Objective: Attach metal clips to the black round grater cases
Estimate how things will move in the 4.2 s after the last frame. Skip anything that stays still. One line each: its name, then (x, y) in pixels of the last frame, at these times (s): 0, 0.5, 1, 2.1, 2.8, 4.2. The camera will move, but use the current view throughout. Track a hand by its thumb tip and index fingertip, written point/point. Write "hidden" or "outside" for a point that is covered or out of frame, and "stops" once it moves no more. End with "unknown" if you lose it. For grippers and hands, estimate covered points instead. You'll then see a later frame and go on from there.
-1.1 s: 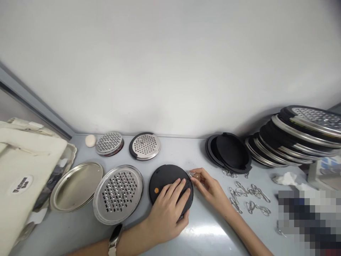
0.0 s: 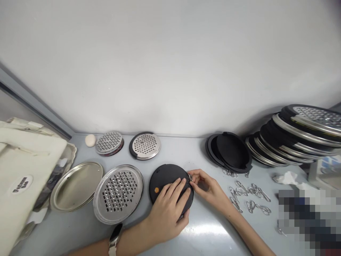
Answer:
right hand: (191, 181)/(188, 175) (194, 178)/(195, 182) (194, 175)/(190, 177) stops

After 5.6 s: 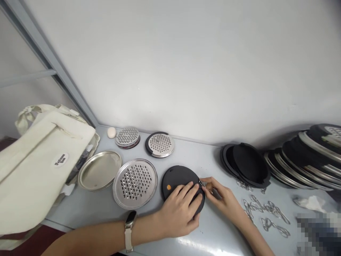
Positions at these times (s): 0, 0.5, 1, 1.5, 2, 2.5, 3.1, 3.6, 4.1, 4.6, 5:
small metal clip: (202, 184) (201, 185) (201, 184) (202, 184) (202, 184) (204, 187) (204, 187) (205, 188) (205, 189) (206, 189) (208, 192)
left hand: (199, 215)/(202, 196) (199, 216)/(202, 196) (198, 215)/(203, 197) (196, 214)/(203, 197) (194, 213)/(204, 193) (197, 215)/(207, 197) (197, 218)/(204, 197) (194, 209)/(202, 198) (196, 212)/(204, 202) stops
right hand: (203, 189)/(200, 183) (202, 188)/(199, 182) (204, 188)/(199, 183) (204, 188)/(200, 184) (205, 190)/(201, 184) (207, 191)/(201, 184) (209, 191)/(200, 184) (207, 192)/(201, 185) (210, 196)/(201, 184) stops

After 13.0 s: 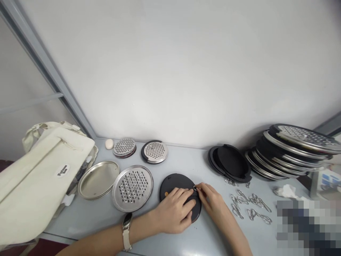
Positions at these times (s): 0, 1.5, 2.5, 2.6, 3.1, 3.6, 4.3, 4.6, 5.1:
right hand: (199, 189)/(195, 192) (199, 190)/(202, 198) (200, 193)/(204, 200) (200, 193)/(204, 201) (199, 194)/(204, 201) (199, 194)/(204, 202) (200, 194)/(204, 202) (197, 193)/(201, 201) (202, 187)/(200, 192)

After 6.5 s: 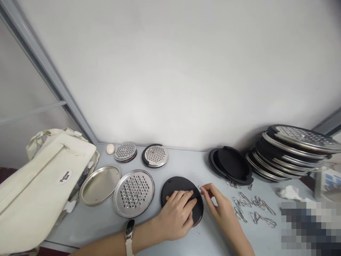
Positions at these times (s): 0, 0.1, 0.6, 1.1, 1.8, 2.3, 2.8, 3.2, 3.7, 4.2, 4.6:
right hand: (203, 191)/(202, 195) (203, 191)/(202, 195) (202, 190)/(199, 187) (200, 191)/(197, 194) (201, 191)/(199, 196) (201, 192)/(198, 194) (200, 196)/(198, 194) stops

